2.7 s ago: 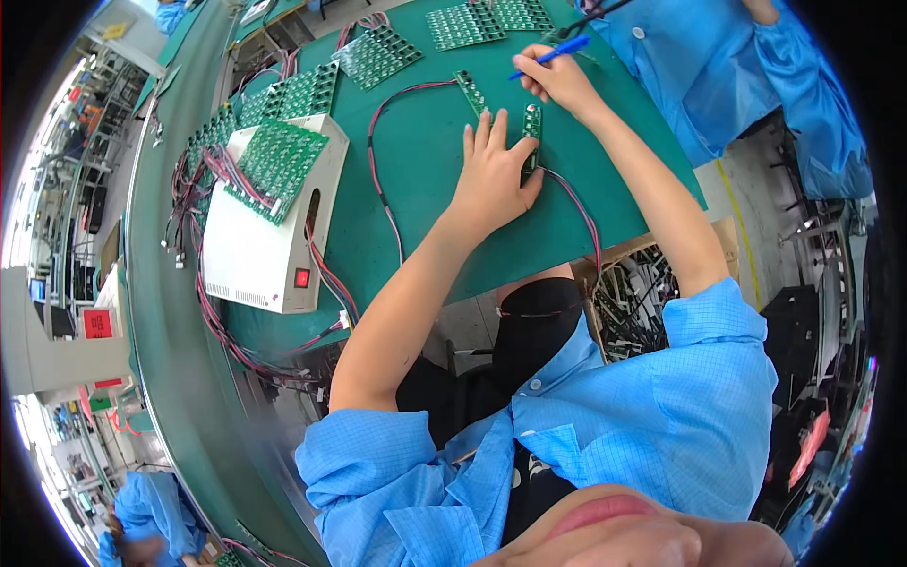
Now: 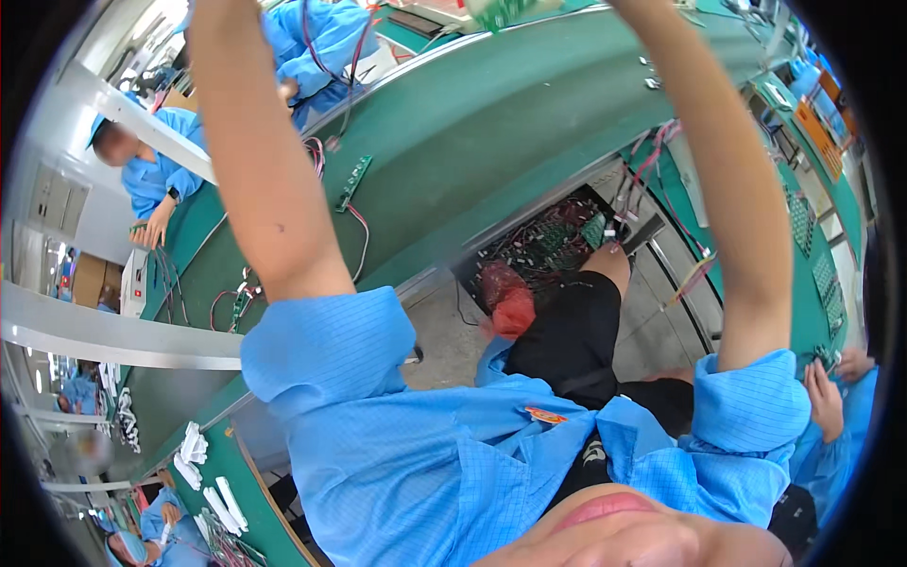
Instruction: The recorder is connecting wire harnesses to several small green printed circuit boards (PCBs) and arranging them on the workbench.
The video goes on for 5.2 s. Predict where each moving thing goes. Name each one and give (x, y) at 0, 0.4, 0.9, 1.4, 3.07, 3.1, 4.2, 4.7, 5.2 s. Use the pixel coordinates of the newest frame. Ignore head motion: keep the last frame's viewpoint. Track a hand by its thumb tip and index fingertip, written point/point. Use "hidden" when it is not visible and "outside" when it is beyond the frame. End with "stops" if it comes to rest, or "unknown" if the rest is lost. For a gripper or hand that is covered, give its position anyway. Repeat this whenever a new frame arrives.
blue pen: hidden (537, 99) (717, 361) (771, 438) (759, 273) (762, 277) (778, 290) (767, 290) (764, 289)
narrow green circuit board with red wires: hidden (503, 84) (574, 97) (702, 144) (702, 144) (702, 144) (702, 144) hidden hidden
narrow green circuit board with red wires: hidden (524, 142) (570, 152) (649, 176) stops
narrow green circuit board with black cable: hidden hidden (840, 346) (841, 355) (826, 316) (827, 324) stops
narrow green circuit board with black cable: hidden hidden (832, 348) (833, 357) (825, 328) (825, 336) (834, 337) stops
multicolored tester cable with white connector: (692, 281) (692, 281) (692, 281) (692, 281) (634, 254) (644, 259) (747, 286) (736, 283) (736, 284)
left hand: outside (463, 84)/(473, 77) (693, 129)/(702, 111) (789, 347)/(775, 356) (615, 286)/(613, 279) (621, 293)/(622, 288) (757, 246)/(755, 255) (746, 234)/(745, 243) (747, 242)/(746, 248)
right hand: outside (522, 95)/(535, 89) (704, 334)/(712, 323) (774, 406)/(788, 397) (745, 253)/(741, 249) (748, 257)/(745, 253) (772, 259)/(772, 259) (758, 262)/(760, 259) (752, 263)/(758, 262)

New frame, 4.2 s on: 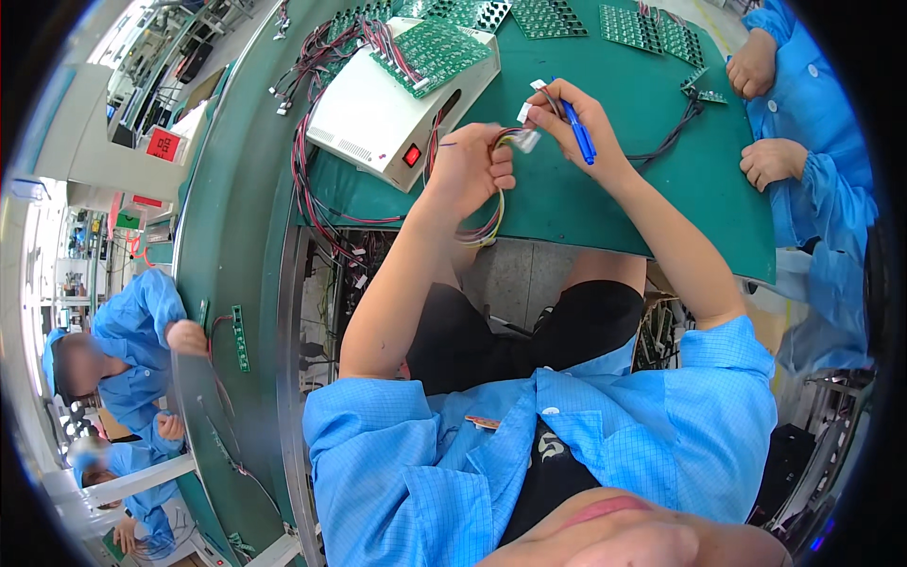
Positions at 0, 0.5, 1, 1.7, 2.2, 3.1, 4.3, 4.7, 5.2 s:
blue pen: (577, 129) (567, 139) (564, 142) (500, 208) (485, 224) (479, 229) (553, 162) (545, 174) (536, 181)
narrow green circuit board with black cable: (694, 78) (692, 76) (690, 78) (714, 91) (688, 81) (647, 43) (666, 66) stops
multicolored tester cable with white connector: (485, 231) (483, 227) (486, 231) (458, 238) hidden hidden (437, 265) (446, 252) (446, 256)
left hand: (501, 119)/(509, 131) (481, 120)/(494, 124) (490, 126)/(500, 128) (626, 115)/(629, 98) (679, 116)/(674, 88) (662, 105)/(665, 81) (493, 191)/(488, 194) (465, 160)/(479, 157) (477, 172)/(488, 171)
right hand: (533, 109)/(534, 107) (522, 129)/(525, 120) (520, 136)/(527, 125) (480, 186)/(478, 174) (479, 179)/(468, 165) (476, 180)/(464, 175) (506, 156)/(505, 162) (497, 170)/(502, 177) (492, 183)/(500, 186)

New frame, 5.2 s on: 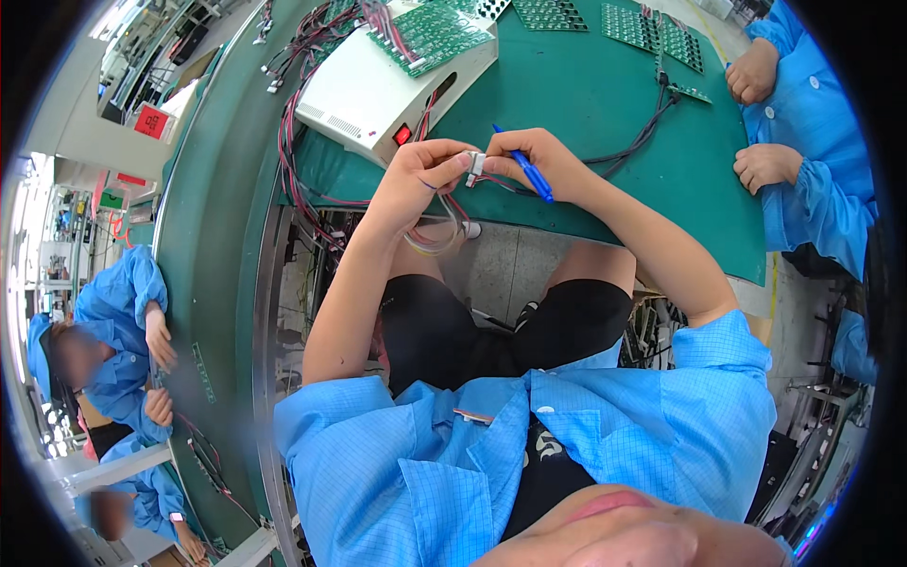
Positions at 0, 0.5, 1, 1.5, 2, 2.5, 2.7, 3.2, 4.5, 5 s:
blue pen: (527, 169) (507, 167) (497, 179) (488, 191) (488, 192) (491, 193) (491, 195) (491, 196) (525, 163) (586, 174)
narrow green circuit board with black cable: (660, 60) (689, 57) (652, 58) (647, 69) (648, 80) (644, 80) (643, 79) (646, 79) (648, 55) (648, 55)
multicolored tester cable with white connector: (432, 241) (402, 235) (373, 184) (406, 243) (398, 248) (409, 246) (407, 246) (409, 248) (424, 224) (401, 231)
left hand: (468, 157)/(478, 157) (481, 140)/(482, 132) (654, 75)/(641, 68) (607, 62)/(608, 61) (602, 74)/(604, 69) (600, 77)/(605, 61) (601, 79)/(607, 63) (603, 79)/(610, 64) (540, 77)/(510, 92) (476, 121)/(475, 141)
right hand: (482, 169)/(490, 173) (475, 163)/(488, 163) (471, 174)/(466, 154) (469, 175)/(469, 168) (468, 178)/(466, 172) (470, 173)/(464, 164) (473, 175)/(467, 166) (477, 179)/(473, 171) (491, 147)/(495, 144) (554, 167)/(551, 153)

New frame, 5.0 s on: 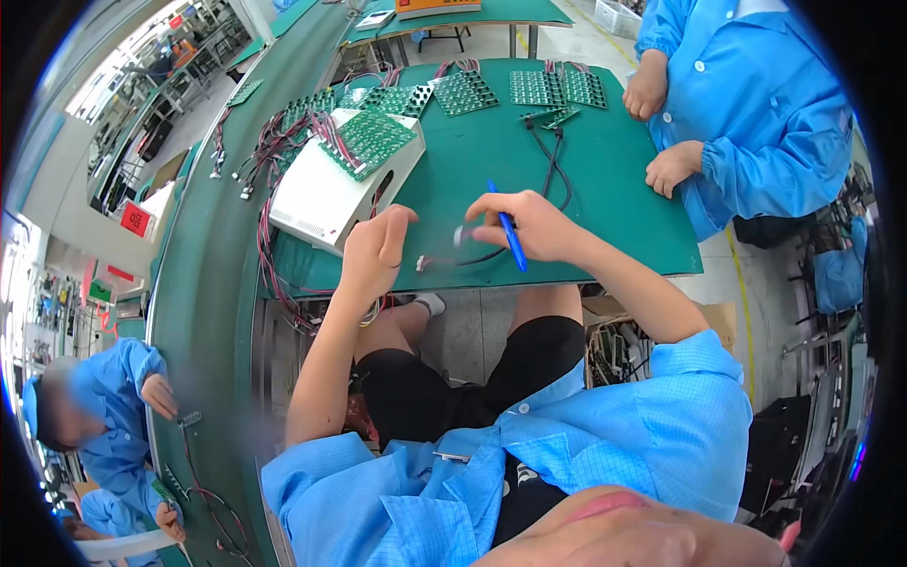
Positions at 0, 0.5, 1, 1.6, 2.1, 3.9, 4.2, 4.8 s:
blue pen: (509, 231) (613, 220) (576, 205) (600, 230) (642, 288) (622, 343) (597, 297) (399, 151)
narrow green circuit board with black cable: (541, 115) (545, 110) (564, 119) (565, 115) outside (641, 16) (705, 13) (705, 13)
narrow green circuit board with black cable: (560, 118) (566, 115) (578, 129) (578, 128) outside (647, 28) (718, 20) (718, 20)
multicolored tester cable with white connector: (371, 310) (372, 282) stops
left hand: (412, 208)/(417, 223) (558, 130)/(540, 111) (561, 153)/(559, 135) (568, 156)/(556, 157) outside (634, 30)/(632, 41) (431, 188)/(420, 163) (227, 194)/(209, 204)
right hand: (481, 231)/(478, 220) (597, 196)/(596, 184) (567, 193)/(567, 171) (588, 207)/(591, 196) (632, 252)/(631, 245) (598, 295)/(593, 293) (581, 262)/(574, 253) (373, 152)/(368, 114)

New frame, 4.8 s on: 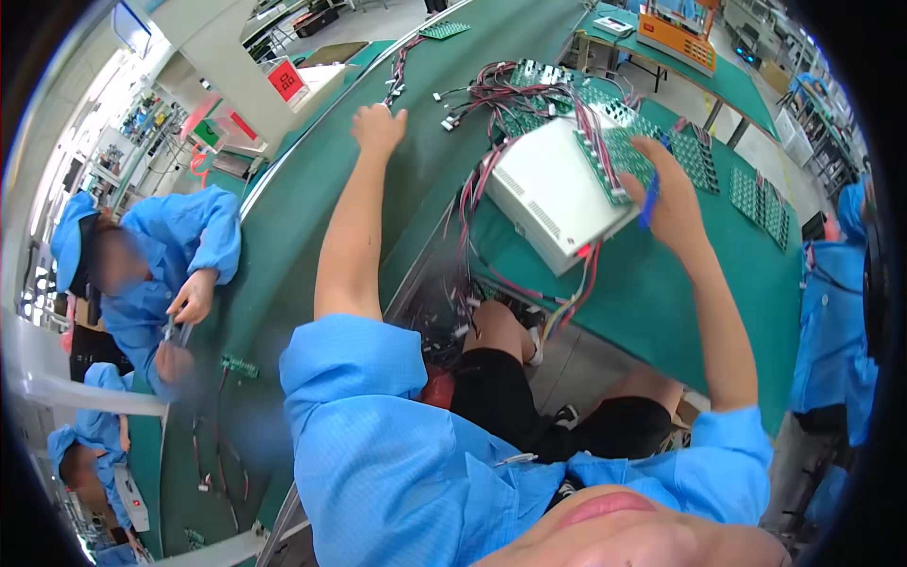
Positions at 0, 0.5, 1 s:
blue pen: (651, 197) (691, 320) (689, 321)
green circuit board panel with wire bundle: (444, 30) (436, 30) (386, 62)
left hand: (408, 110)/(381, 109) (385, 94)/(377, 90) outside
right hand: (627, 181)/(638, 141) (678, 297)/(688, 273) (669, 294)/(681, 261)

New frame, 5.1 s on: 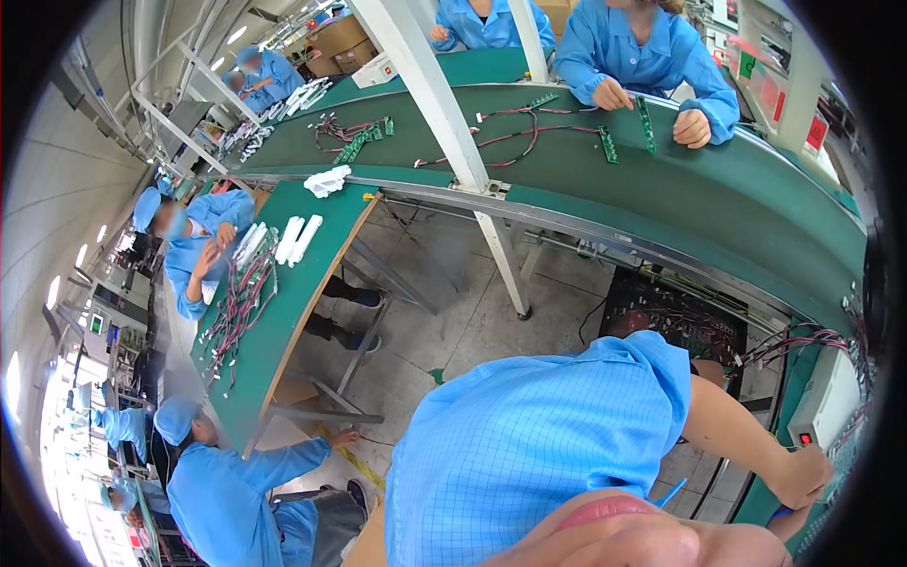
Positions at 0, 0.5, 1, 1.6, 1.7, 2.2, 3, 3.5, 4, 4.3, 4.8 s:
blue pen: (782, 512) (776, 519) (775, 519) (774, 520) (770, 520) (773, 539) (751, 560) (750, 564) outside (750, 566) outside
multicolored tester cable with white connector: hidden hidden hidden hidden hidden (780, 437) (767, 456) (767, 435) (767, 435) (737, 414) (775, 458)
left hand: (808, 497)/(805, 488) (804, 502)/(808, 490) (798, 507)/(808, 490) (799, 506)/(810, 494) (794, 506)/(805, 493) (794, 519)/(800, 506) (760, 554)/(765, 545) unknown
right hand: (798, 493)/(800, 490) (799, 497)/(793, 488) (784, 497)/(789, 492) (799, 498)/(806, 490) (793, 505)/(806, 494) (774, 529)/(796, 513) (774, 546)/(785, 537) (776, 543)/(791, 532) (768, 545)/(775, 544) stops

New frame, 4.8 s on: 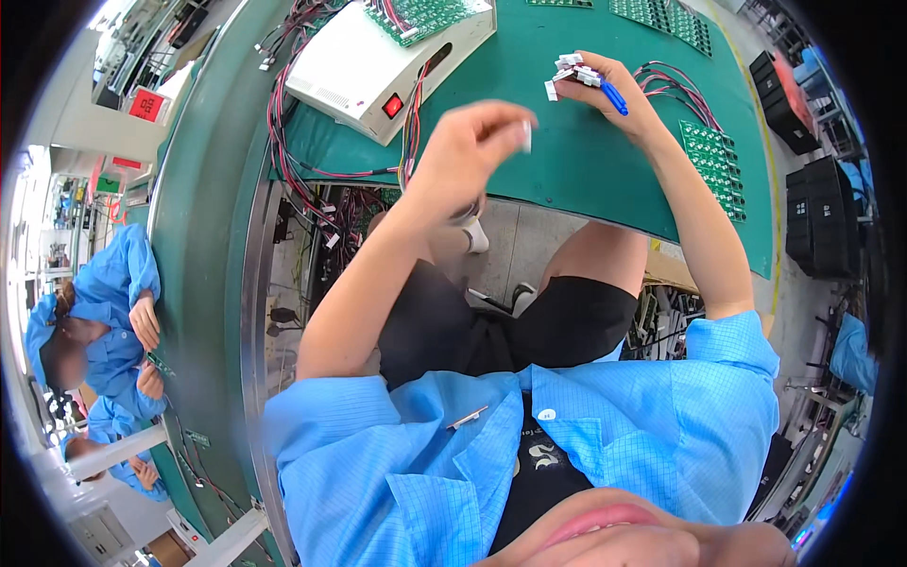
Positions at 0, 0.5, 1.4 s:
blue pen: (611, 94) (601, 102) (541, 140)
multicolored tester cable with white connector: (414, 177) (501, 195) (484, 125)
left hand: (523, 131)/(532, 125) (528, 95)/(537, 90) (581, 83)/(594, 55)
right hand: (560, 83)/(557, 77) (549, 96)/(556, 84) (510, 124)/(515, 104)

